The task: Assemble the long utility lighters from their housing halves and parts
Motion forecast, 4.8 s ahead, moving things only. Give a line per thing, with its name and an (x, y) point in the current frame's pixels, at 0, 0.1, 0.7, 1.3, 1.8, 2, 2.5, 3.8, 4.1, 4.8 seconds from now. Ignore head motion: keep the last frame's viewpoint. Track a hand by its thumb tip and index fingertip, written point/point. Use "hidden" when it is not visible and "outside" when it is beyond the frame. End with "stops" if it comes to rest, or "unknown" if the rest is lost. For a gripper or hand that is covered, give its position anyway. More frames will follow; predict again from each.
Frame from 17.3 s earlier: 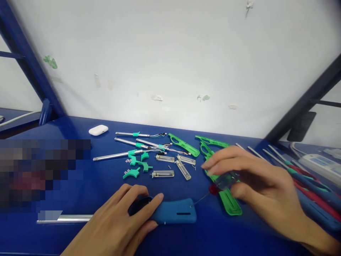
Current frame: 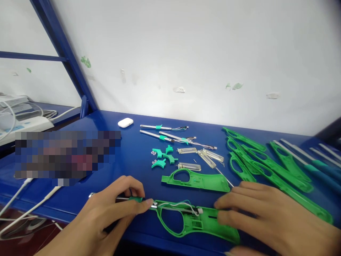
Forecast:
green lower housing half: (194, 220) (194, 219) (194, 222) (193, 219) (192, 218) (192, 217) (196, 216) (199, 216) stops
metal nozzle tube with teal collar and wires: (133, 201) (134, 200) (135, 199) (135, 200) (133, 199) (135, 201) (138, 199) (115, 193) (116, 192) (118, 193)
teal plastic trigger: (159, 164) (159, 164) (159, 164) (159, 164) (159, 164) (159, 164) (162, 166) (182, 213) (186, 214) (189, 214)
left hand: (137, 206)/(152, 206) (138, 205)/(153, 201) (138, 202)/(153, 205) (141, 204)/(154, 207) (143, 204)/(153, 202) (143, 199)/(153, 185) (155, 163)/(156, 167) (157, 202)/(177, 210) (166, 204)/(182, 209) (168, 198)/(181, 207)
right hand: (230, 246)/(211, 220) (220, 227)/(203, 209) (204, 217)/(197, 214) (209, 226)/(202, 224) (207, 223)/(200, 224) (211, 225)/(201, 224) (213, 224)/(207, 224) (209, 223)/(206, 227) (208, 220)/(206, 228) (210, 219)/(210, 230)

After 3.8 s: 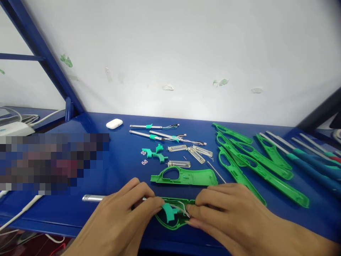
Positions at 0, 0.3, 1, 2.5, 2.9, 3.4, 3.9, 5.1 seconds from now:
green lower housing half: (185, 213) (186, 213) (187, 215) (192, 216) stops
metal nozzle tube with teal collar and wires: (101, 198) (102, 197) (104, 198) (115, 196) (120, 197) (116, 193) (115, 193) (117, 197)
teal plastic trigger: (169, 212) (173, 212) (175, 212) (181, 215) (181, 217) (182, 211) stops
left hand: (144, 203)/(164, 209) (153, 204)/(169, 208) (156, 198)/(168, 206) (162, 203)/(172, 213) (156, 205)/(172, 213) (152, 203)/(175, 201) (152, 200)/(174, 202) (171, 213)/(177, 211)
right hand: (193, 219)/(193, 223) (193, 217)/(193, 224) (194, 215)/(197, 225) (191, 218)/(193, 220) (193, 221)/(195, 223) (197, 219)/(198, 223) (197, 220)/(197, 222) (195, 222)/(205, 227)

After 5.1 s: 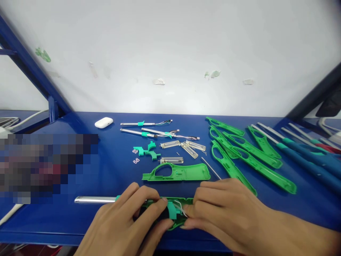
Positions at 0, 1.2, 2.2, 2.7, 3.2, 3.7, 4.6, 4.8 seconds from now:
metal nozzle tube with teal collar and wires: (107, 200) (114, 201) (120, 203) (122, 202) (122, 203) stops
clear fuel tank: (189, 150) (189, 150) (189, 150) (189, 150) (189, 150) (189, 150) (186, 148) (186, 158)
small metal clip: (136, 161) (136, 161) (136, 161) (136, 161) (136, 161) (136, 161) (136, 161) (143, 160)
left hand: (162, 212)/(168, 209) (137, 204)/(148, 199) (145, 200)/(157, 202) (143, 203)/(155, 207) unknown
right hand: (186, 219)/(197, 222) (189, 208)/(186, 218) (188, 198)/(185, 204) (189, 197)/(185, 204) (209, 149)/(203, 151) (203, 147)/(199, 149) (191, 150)/(187, 151) (186, 158)/(185, 159)

